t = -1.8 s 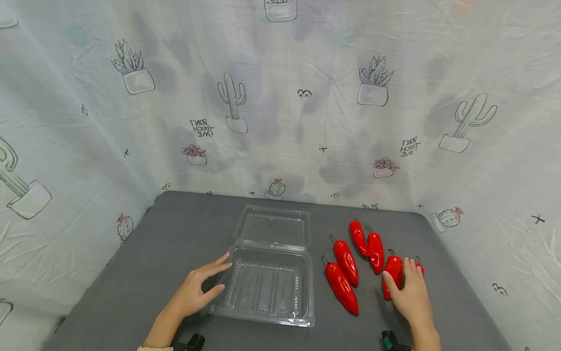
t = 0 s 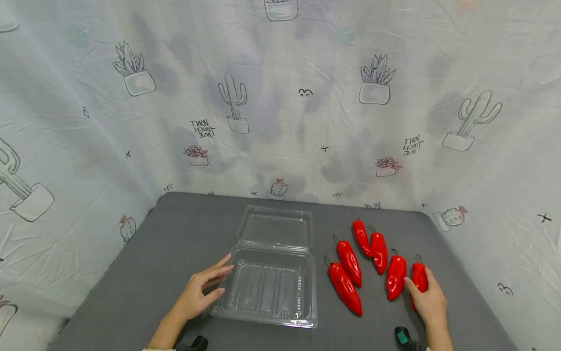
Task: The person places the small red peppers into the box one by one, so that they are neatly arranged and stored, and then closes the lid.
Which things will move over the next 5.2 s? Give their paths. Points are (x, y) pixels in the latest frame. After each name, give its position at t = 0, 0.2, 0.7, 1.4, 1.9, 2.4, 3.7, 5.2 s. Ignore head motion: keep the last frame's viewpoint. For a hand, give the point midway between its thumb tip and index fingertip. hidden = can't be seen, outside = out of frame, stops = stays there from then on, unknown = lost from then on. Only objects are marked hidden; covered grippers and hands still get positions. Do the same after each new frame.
small red pepper: (419, 282) (419, 282) (420, 282) (421, 284) (419, 281) (416, 278) (402, 273) (367, 272)
right hand: (418, 276) (419, 278) (421, 280) (426, 281) (425, 278) (419, 275) (402, 270) (363, 267)

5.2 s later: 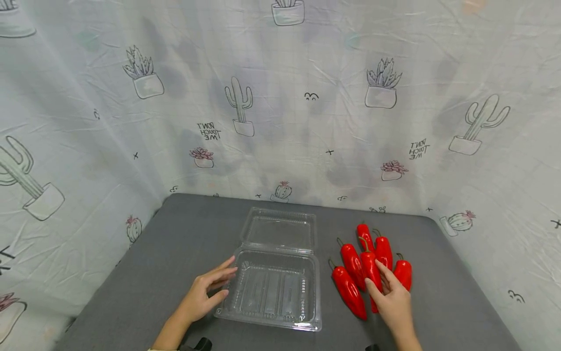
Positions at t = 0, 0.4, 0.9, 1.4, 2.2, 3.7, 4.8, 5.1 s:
small red pepper: (373, 275) (366, 276) (356, 276) (347, 271) (327, 269) (283, 273) (273, 289) (272, 293)
right hand: (368, 271) (360, 272) (351, 273) (342, 269) (320, 266) (273, 271) (263, 291) (261, 296)

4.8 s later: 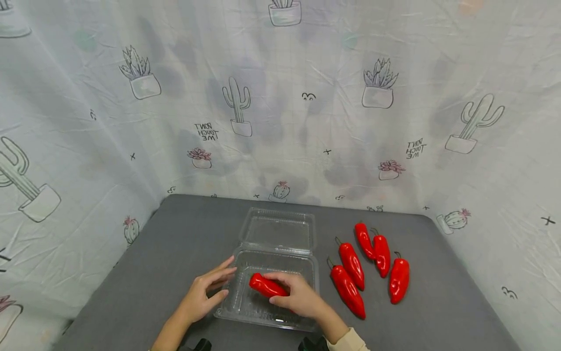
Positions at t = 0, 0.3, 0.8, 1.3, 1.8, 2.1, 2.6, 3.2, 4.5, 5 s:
small red pepper: (271, 290) (271, 294) (270, 301) stops
right hand: (261, 292) (259, 297) (258, 305) (258, 308) (257, 307) (257, 304) (258, 297) (265, 278) (317, 256) (339, 249)

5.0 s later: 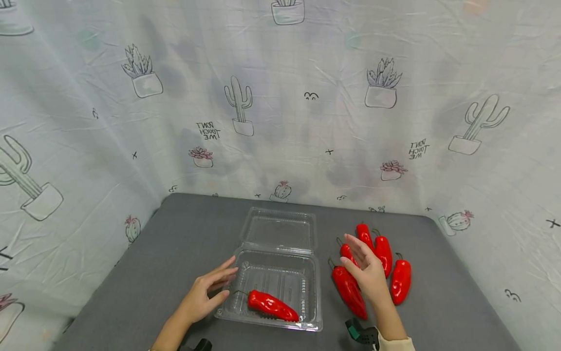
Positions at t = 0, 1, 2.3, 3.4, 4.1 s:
right hand: (341, 249) (383, 250) (406, 270) stops

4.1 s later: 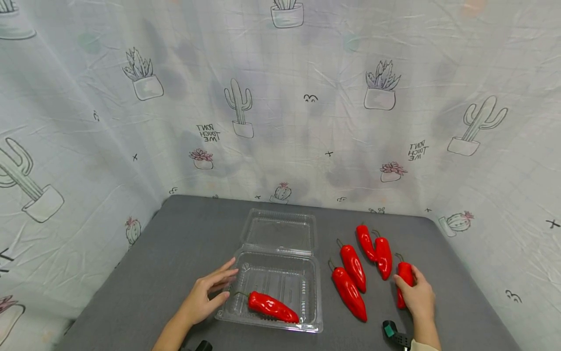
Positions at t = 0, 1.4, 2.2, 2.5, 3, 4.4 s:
small red pepper: (405, 282) (404, 270) (386, 260) (380, 258) (370, 256) (324, 264)
right hand: (404, 274) (404, 262) (382, 253) (375, 251) (365, 249) (315, 260)

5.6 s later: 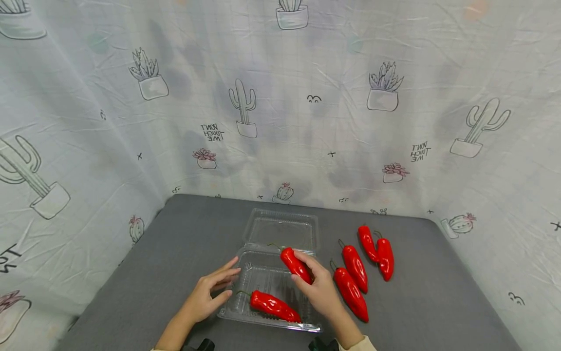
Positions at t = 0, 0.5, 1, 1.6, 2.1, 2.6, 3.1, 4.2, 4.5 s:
small red pepper: (298, 267) (290, 269) (286, 272) (284, 281) (282, 287) stops
right hand: (289, 267) (281, 268) (275, 272) (271, 283) (269, 289) stops

